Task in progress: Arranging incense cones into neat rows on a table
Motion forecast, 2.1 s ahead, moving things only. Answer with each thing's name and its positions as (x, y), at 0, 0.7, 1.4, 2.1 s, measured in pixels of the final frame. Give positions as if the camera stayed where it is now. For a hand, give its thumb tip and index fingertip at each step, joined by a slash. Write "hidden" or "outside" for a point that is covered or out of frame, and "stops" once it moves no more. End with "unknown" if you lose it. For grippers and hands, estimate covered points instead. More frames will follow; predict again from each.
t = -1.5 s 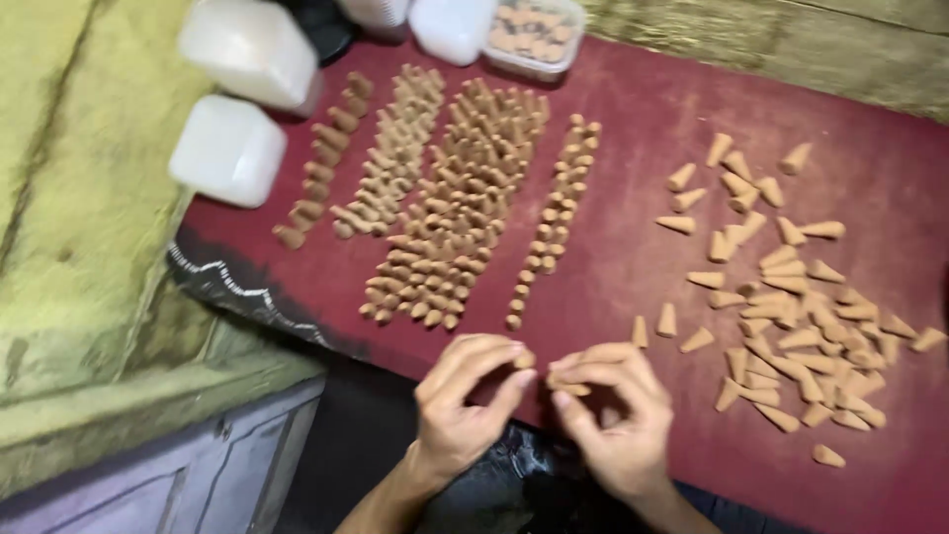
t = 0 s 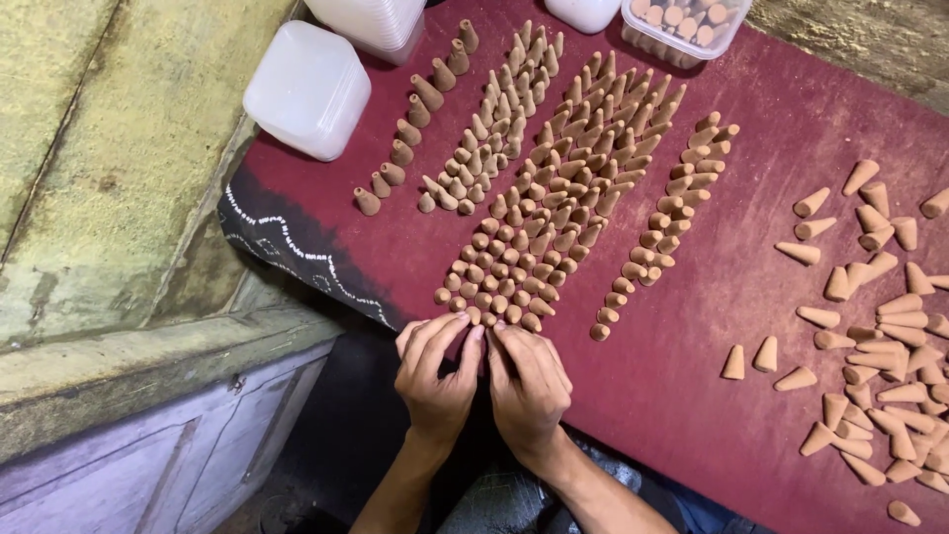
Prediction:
tan incense cone: (473, 316) (494, 316) (494, 316) hidden
tan incense cone: (489, 320) (508, 323) (508, 323) hidden
left hand: (477, 325)/(466, 318) (496, 347)/(483, 353) (906, 315)/(920, 278) (882, 300)/(876, 265)
right hand: (493, 334)/(495, 332) (538, 366)/(547, 369) outside (930, 222)/(929, 209)

